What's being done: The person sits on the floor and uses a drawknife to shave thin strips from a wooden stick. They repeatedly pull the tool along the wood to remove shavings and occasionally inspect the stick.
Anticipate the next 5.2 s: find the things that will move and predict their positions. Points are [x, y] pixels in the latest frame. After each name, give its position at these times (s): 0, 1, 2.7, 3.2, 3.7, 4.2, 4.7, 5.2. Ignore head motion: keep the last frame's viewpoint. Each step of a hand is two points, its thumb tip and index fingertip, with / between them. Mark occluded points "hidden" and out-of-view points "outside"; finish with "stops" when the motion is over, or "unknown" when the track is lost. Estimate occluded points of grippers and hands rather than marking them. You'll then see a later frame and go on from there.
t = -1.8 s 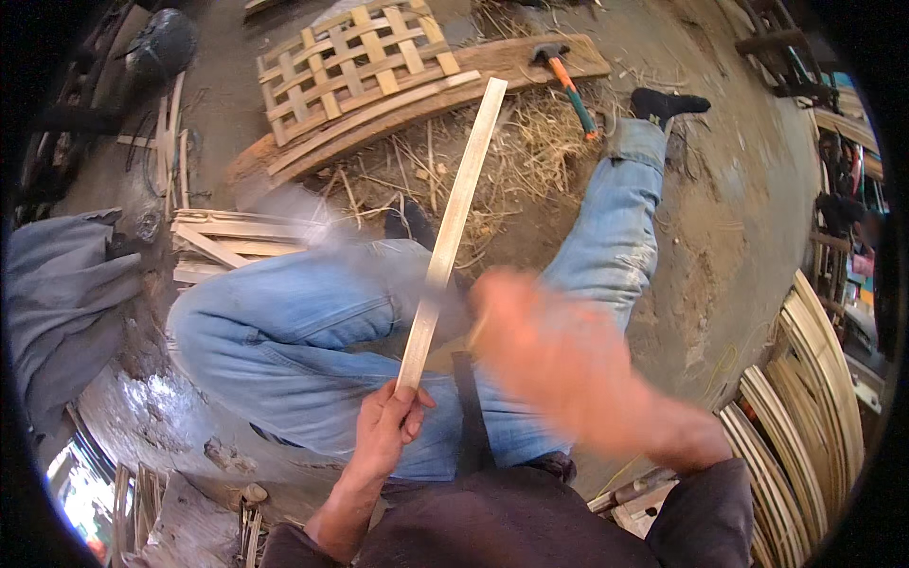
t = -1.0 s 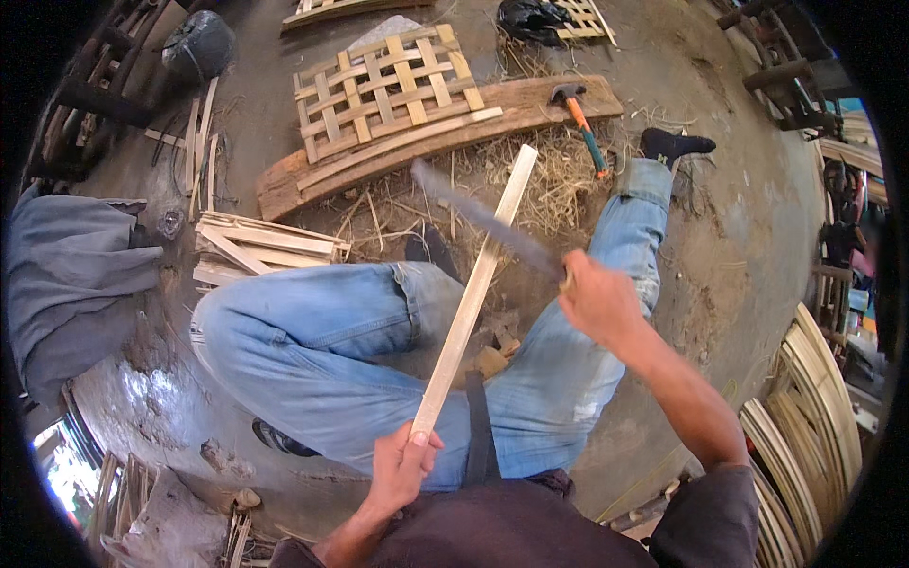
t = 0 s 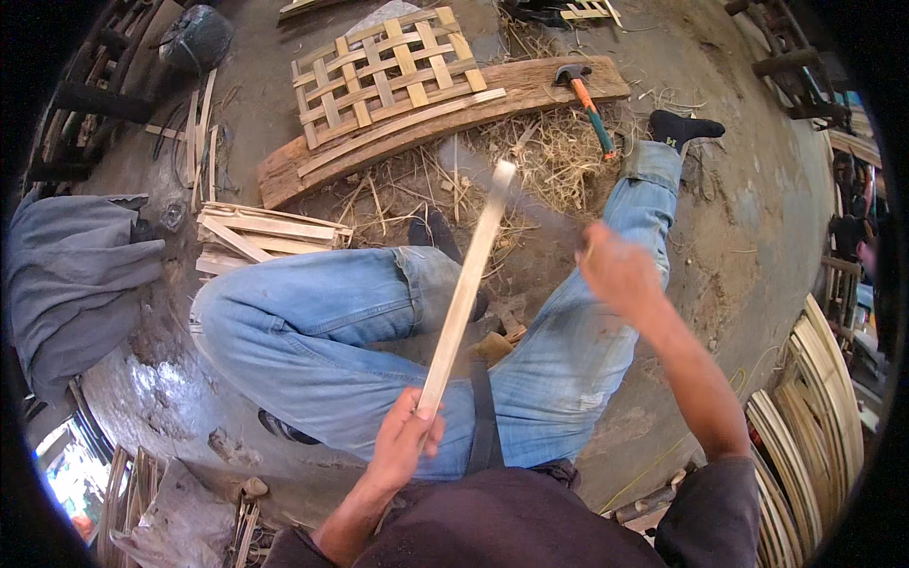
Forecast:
large knife with wooden handle: [547, 217] [544, 190] [536, 217] [507, 299] [535, 271] [473, 348] [486, 320] [449, 377]
flat bamboo strip: [466, 291] [458, 311] [469, 351] [453, 338] [450, 344] [439, 339] [430, 345] [432, 343]
left hand: [429, 406]/[443, 408] [424, 408]/[433, 390] [440, 426]/[456, 438] [423, 419]/[437, 434] [428, 418]/[440, 412] [420, 421]/[432, 406] [414, 419]/[422, 399] [410, 410]/[431, 403]
right hand: [583, 260]/[597, 244] [576, 262]/[580, 252] [501, 280]/[513, 263] [561, 339]/[566, 324] [572, 303]/[576, 284] [545, 349]/[545, 337] [559, 317]/[562, 304] [522, 356]/[523, 348]

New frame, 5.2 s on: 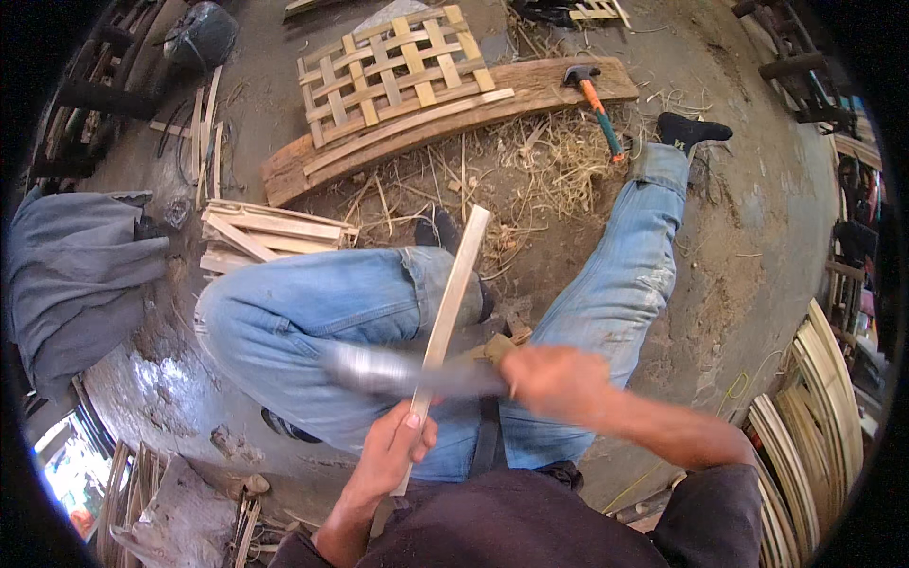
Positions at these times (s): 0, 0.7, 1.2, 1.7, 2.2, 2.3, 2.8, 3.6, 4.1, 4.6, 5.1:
large knife with wooden handle: [454, 379] [374, 414] [468, 372] [456, 386] [518, 280] [491, 284] [450, 388] [523, 225] [421, 433] [483, 299] [492, 294]
flat bamboo strip: [438, 345] [454, 330] [437, 328] [436, 328] [448, 344] [441, 347] [424, 326] [410, 331] [411, 336] [425, 355] [414, 367]
left hand: [415, 413]/[436, 406] [421, 411]/[443, 407] [416, 407]/[437, 420] [417, 402]/[434, 414] [428, 418]/[433, 402] [434, 421]/[428, 394] [428, 409]/[417, 389] [413, 410]/[423, 397] [408, 398]/[427, 389] [419, 416]/[437, 425] [409, 411]/[432, 423]
right hand: [528, 359]/[529, 351] [472, 408]/[474, 395] [539, 358]/[541, 347] [526, 362]/[530, 353] [562, 307]/[567, 297] [559, 301]/[564, 291] [514, 393]/[517, 369] [563, 297]/[569, 284] [494, 412]/[502, 405] [551, 315]/[558, 300] [540, 345]/[545, 333]

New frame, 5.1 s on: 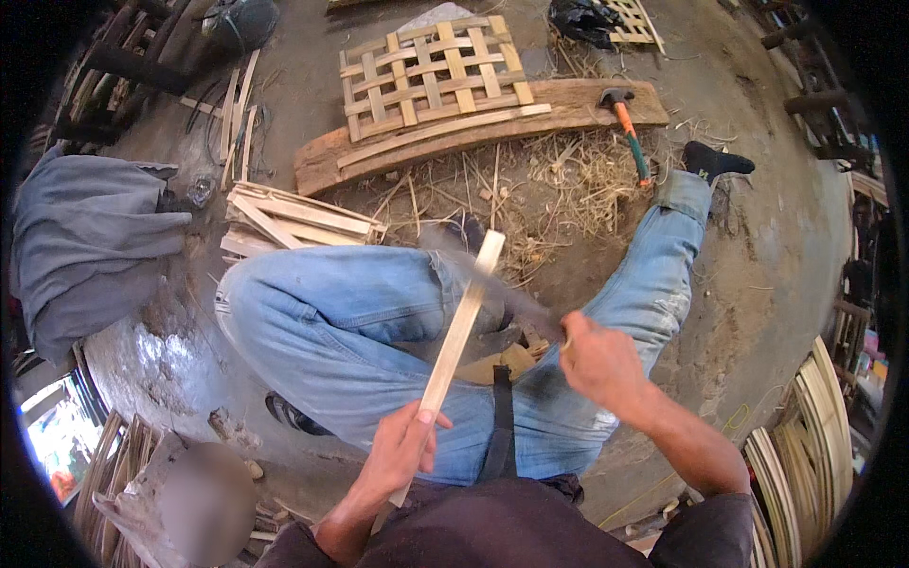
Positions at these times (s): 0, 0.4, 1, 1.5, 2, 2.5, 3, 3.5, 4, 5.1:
large knife with wooden handle: [518, 304] [513, 305] [524, 286] [503, 298] [540, 284] [537, 307] [738, 261] [691, 281] [703, 268] [694, 263]
flat bamboo strip: [445, 366] [453, 361] [439, 376] [433, 377] [438, 381] [528, 291] [725, 241] [716, 207] stops
left hand: [426, 411]/[446, 425] [432, 418]/[444, 402] [420, 412]/[430, 388] [420, 405]/[436, 393] [420, 413]/[442, 419] [483, 317]/[501, 303] [361, 313]/[372, 293] [274, 219]/[277, 214] [356, 225]/[364, 223] [198, 196]/[202, 185]
right hand: [560, 358]/[566, 347] [579, 326]/[585, 310] [571, 327]/[577, 314] [557, 342]/[560, 332] [568, 342]/[575, 318] [500, 374]/[516, 350] [719, 269]/[725, 269] [683, 285]/[684, 286] [688, 279]/[688, 281] [674, 274]/[679, 269]

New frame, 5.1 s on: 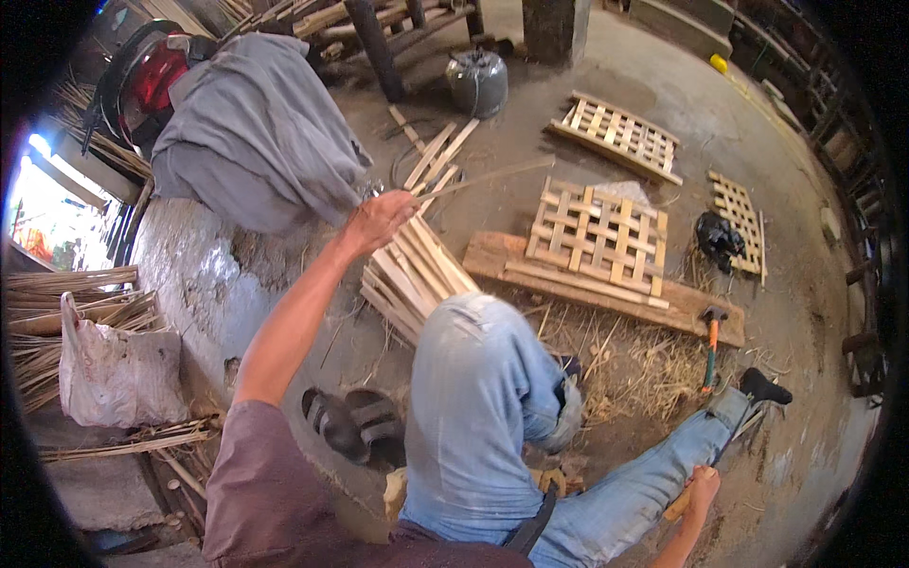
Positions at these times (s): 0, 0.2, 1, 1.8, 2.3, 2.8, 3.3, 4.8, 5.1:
large knife with wooden handle: [714, 463] [712, 430] [664, 395] [567, 453] [672, 392] [659, 420] [562, 472] [620, 433] [637, 421]
flat bamboo strip: [469, 182] [530, 173] [583, 414] [568, 420] [572, 462] [555, 451] [582, 444] [550, 476] [550, 470]
left hand: [411, 208]/[417, 202] [495, 219]/[507, 223] [567, 441]/[578, 441] [545, 460]/[542, 474] [540, 504]/[553, 507] [543, 474]/[557, 474] [556, 481]/[550, 495] [538, 489]/[543, 502] [544, 482]/[550, 494]
right hand: [695, 467]/[701, 465] [698, 431]/[707, 424] [646, 412]/[662, 403] [606, 477]/[612, 472] [674, 432]/[683, 427] [631, 437]/[641, 433] [610, 489]/[615, 483] [625, 484]/[632, 478] [642, 457]/[647, 453]

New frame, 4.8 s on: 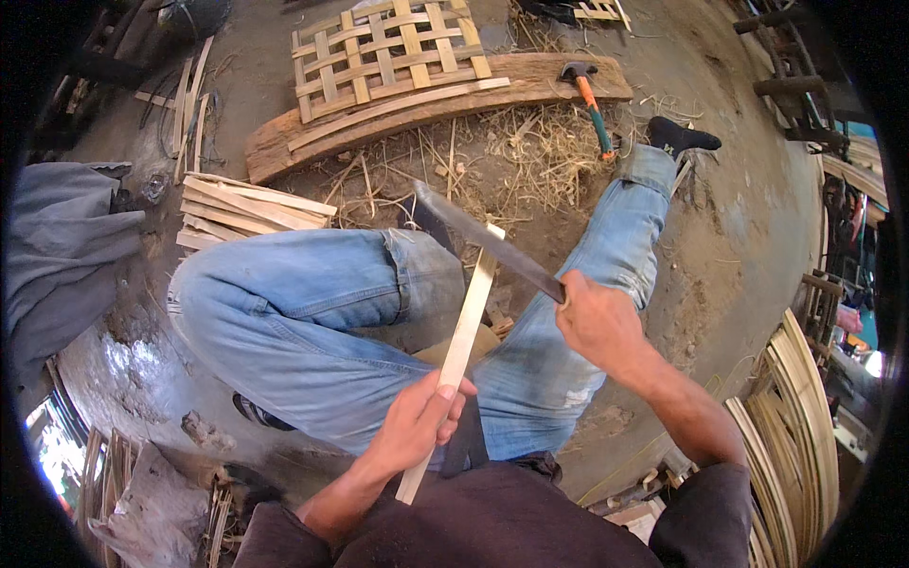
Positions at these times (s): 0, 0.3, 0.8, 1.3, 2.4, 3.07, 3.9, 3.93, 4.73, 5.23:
large knife with wooden handle: [518, 263] [530, 240] [558, 222] [475, 340] [472, 321] [474, 330] [536, 229] [525, 247] [474, 313] [490, 301]
flat bamboo strip: [456, 362] [451, 358] [446, 367] [447, 366] [440, 376] [440, 379] [445, 396] [446, 392] [447, 389] [446, 382]
left hand: [450, 387]/[469, 394] [450, 377]/[470, 383] [443, 396]/[457, 416] [445, 381]/[458, 401] [446, 364]/[466, 368] [447, 374]/[469, 375] [452, 381]/[472, 384] [451, 381]/[472, 384] [453, 371]/[468, 390] [453, 375]/[466, 391]
right hand: [559, 320]/[565, 310] [562, 282]/[567, 273] [588, 279]/[592, 270] [545, 343]/[550, 334] [500, 356]/[507, 338] [554, 320]/[557, 312] [564, 296]/[572, 288] [555, 312]/[563, 303] [549, 318]/[551, 309] [562, 308]/[566, 302]

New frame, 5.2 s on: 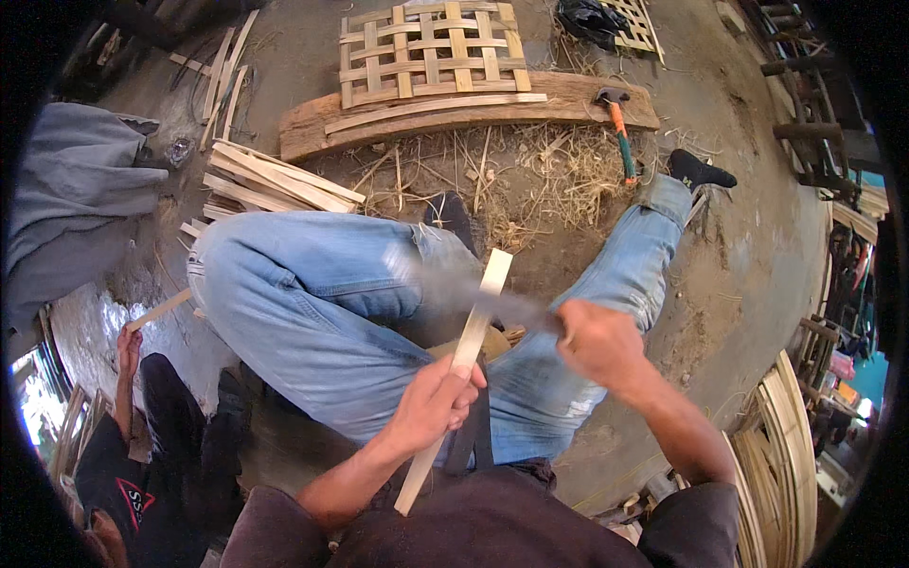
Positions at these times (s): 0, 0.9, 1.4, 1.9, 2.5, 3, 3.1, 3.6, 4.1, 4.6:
large knife with wooden handle: [504, 307] [547, 257] [601, 325] [718, 285] [794, 244] [725, 207] [695, 217] [537, 243] [480, 134] [499, 162]
flat bamboo strip: [457, 381] [451, 370] [436, 227] [576, 311] [670, 338] [582, 274] [546, 241] [519, 231] [522, 259] [504, 245]
left hand: [465, 374]/[476, 391] [455, 352]/[471, 359] [432, 226]/[448, 212] [561, 347]/[566, 304] [559, 402]/[568, 406] [495, 355]/[507, 369] [473, 335]/[489, 348] [458, 327]/[472, 340] [481, 310]/[482, 324] [469, 304]/[480, 315]
right hand: [572, 319]/[577, 314] [568, 302]/[579, 285] [565, 341]/[562, 336] [692, 305]/[693, 279] [774, 271]/[774, 254] [696, 222]/[696, 221] [665, 233]/[672, 233] [562, 303]/[572, 292] [506, 171]/[513, 150] [514, 204]/[522, 181]

